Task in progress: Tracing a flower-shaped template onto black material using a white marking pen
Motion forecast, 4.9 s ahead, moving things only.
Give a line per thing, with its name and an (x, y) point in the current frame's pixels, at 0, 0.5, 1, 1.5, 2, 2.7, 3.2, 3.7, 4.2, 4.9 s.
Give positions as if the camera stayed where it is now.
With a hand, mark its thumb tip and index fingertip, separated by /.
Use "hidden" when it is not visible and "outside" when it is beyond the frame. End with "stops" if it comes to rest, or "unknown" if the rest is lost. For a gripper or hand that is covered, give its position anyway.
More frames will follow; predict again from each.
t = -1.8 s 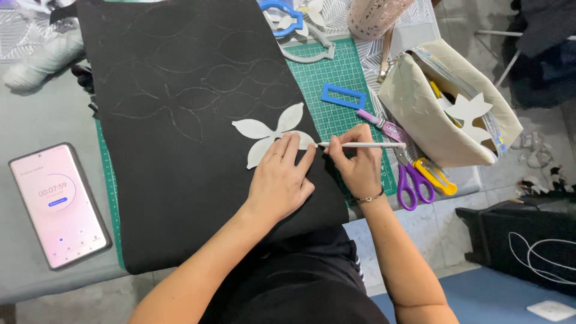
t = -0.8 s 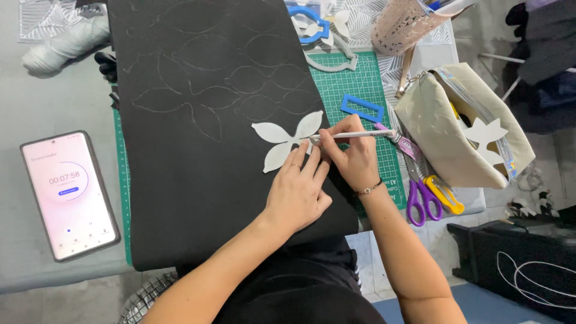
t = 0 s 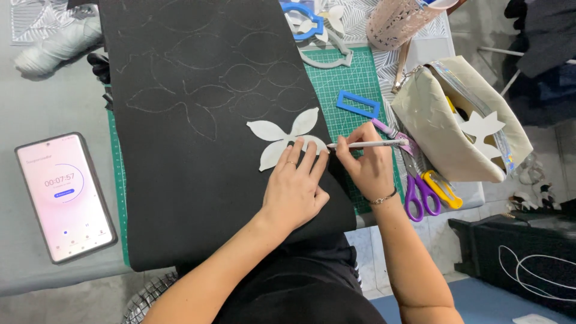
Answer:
white marking pen: (367, 144) (354, 130) (367, 133) (376, 155) (380, 155) (397, 144) (385, 146) (383, 148) (371, 148) (351, 150)
left hand: (317, 185)/(325, 151) (317, 187)/(324, 154) (317, 185)/(326, 152) (320, 184)/(328, 153) (319, 185)/(328, 154) (314, 146)/(319, 153) (309, 147)/(329, 152) (311, 148)/(329, 152) stops
right hand: (339, 138)/(351, 143) (322, 128)/(335, 132) (339, 132)/(352, 137) (351, 145)/(361, 153) (351, 145)/(363, 155) (365, 141)/(375, 138) (355, 145)/(365, 145) (352, 146)/(363, 148) (339, 149)/(351, 150) (320, 150)/(335, 149)

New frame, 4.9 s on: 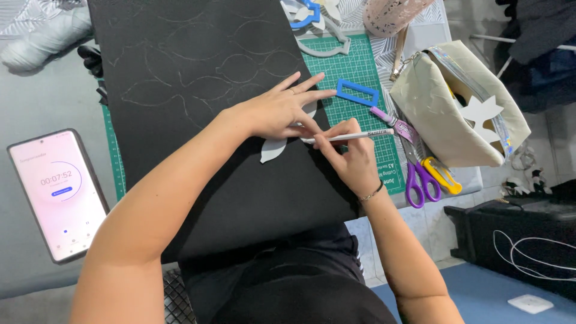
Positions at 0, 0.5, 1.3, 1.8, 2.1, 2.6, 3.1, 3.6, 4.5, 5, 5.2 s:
white marking pen: (348, 136) (374, 122) (349, 162) (343, 159) (342, 158) (375, 147) (354, 126) (342, 129) (333, 125) stops
left hand: (310, 138)/(324, 139) (306, 137)/(328, 139) (310, 138)/(326, 139) (292, 135)/(291, 129) (281, 143)/(290, 131) (280, 144)/(291, 132) (280, 142)/(291, 133) (280, 143)/(291, 134) (280, 141)/(291, 133) (280, 144)/(285, 131) (282, 143)/(285, 131)
right hand: (317, 138)/(332, 136) (341, 129)/(354, 129) (331, 144)/(327, 140) (327, 147)/(325, 146) (327, 147)/(326, 146) (357, 125)/(337, 124) (319, 134)/(333, 132) (310, 136)/(323, 132) (303, 131)/(317, 128) stops

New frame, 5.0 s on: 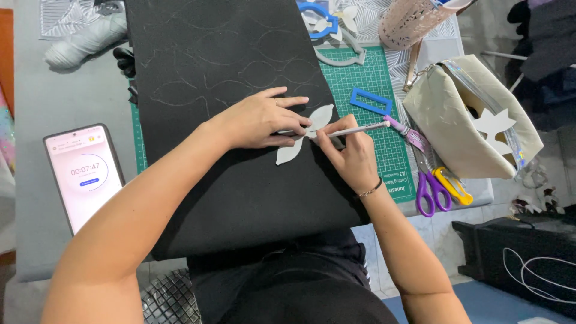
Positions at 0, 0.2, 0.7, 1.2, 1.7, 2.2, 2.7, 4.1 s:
white marking pen: (349, 131) (348, 130) (344, 131) (346, 134) (342, 140) (337, 140) (359, 129) (325, 150)
left hand: (296, 146)/(301, 134) (298, 146)/(301, 135) (296, 146)/(299, 136) (294, 150)/(298, 135) (295, 150)/(299, 135) (294, 150)/(298, 136) (293, 152)/(290, 148) (286, 158)/(291, 148)
right hand: (319, 133)/(332, 133) (317, 133)/(331, 132) (313, 135)/(327, 133) (312, 138)/(325, 138) (306, 146)/(319, 146) (302, 149)/(315, 147) (326, 131)/(338, 131) (290, 156)/(303, 155)

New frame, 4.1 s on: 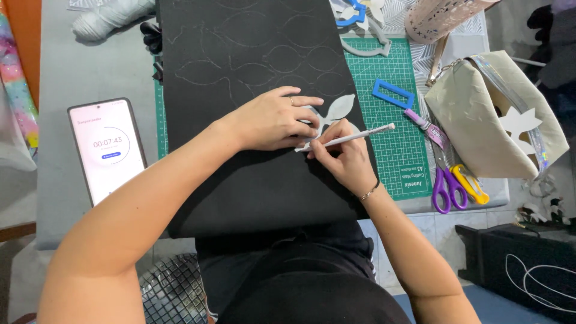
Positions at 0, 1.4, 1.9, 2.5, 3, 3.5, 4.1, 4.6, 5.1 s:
white marking pen: (347, 138) (387, 120) (381, 132) (366, 136) (350, 140) (419, 128) (350, 143) (370, 103) (318, 106)
left hand: (305, 145)/(311, 135) (304, 145)/(315, 136) (305, 145)/(316, 136) (305, 146)/(313, 137) (304, 147)/(312, 138) (306, 145)/(314, 136) (308, 138)/(304, 138) (338, 162)/(316, 136) (338, 170)/(319, 143)
right hand: (311, 142)/(324, 142) (367, 111)/(373, 115) (344, 128)/(357, 127) (329, 136)/(340, 139) (312, 147)/(327, 145) (383, 112)/(394, 115) (342, 117)/(326, 118) (333, 102)/(324, 93) (291, 133)/(301, 123)

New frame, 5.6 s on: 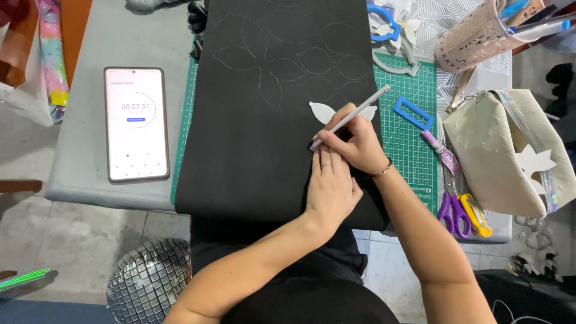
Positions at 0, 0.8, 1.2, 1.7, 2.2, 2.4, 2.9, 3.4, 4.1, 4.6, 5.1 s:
white marking pen: (350, 117) (400, 100) (383, 107) (371, 112) (353, 117) (353, 118) (353, 120) (367, 109) (360, 115) (370, 111) (389, 125)
right hand: (318, 135)/(328, 129) (371, 97)/(381, 95) (350, 111)/(363, 111) (346, 113)/(358, 114) (323, 128)/(335, 125) (321, 131)/(333, 128) (322, 132)/(333, 128) (332, 118)/(347, 116) (327, 121)/(340, 120) (340, 113)/(352, 116) (374, 92)/(372, 85)

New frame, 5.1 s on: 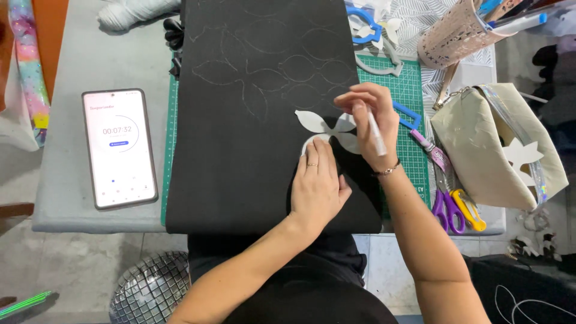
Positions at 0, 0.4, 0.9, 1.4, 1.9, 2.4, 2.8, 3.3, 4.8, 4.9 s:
white marking pen: (374, 129) (323, 107) (323, 101) (376, 136) (382, 101) (375, 114) (367, 120) (370, 118) (365, 136) (364, 135)
left hand: (340, 179)/(325, 143) (339, 178)/(324, 146) (338, 180)/(325, 145) (336, 179)/(328, 146) (335, 178)/(329, 144) (336, 179)/(327, 142) (339, 180)/(325, 144) (339, 181)/(326, 142) (328, 177)/(328, 154) (329, 172)/(330, 147)
right hand: (357, 97)/(355, 90) (292, 129)/(298, 97) (298, 126)/(307, 108) (347, 164)/(341, 146) (351, 105)/(357, 91) (351, 113)/(363, 116) (339, 119)/(353, 121) (344, 115)/(356, 120) (347, 129)/(330, 131) (345, 131)/(329, 131)

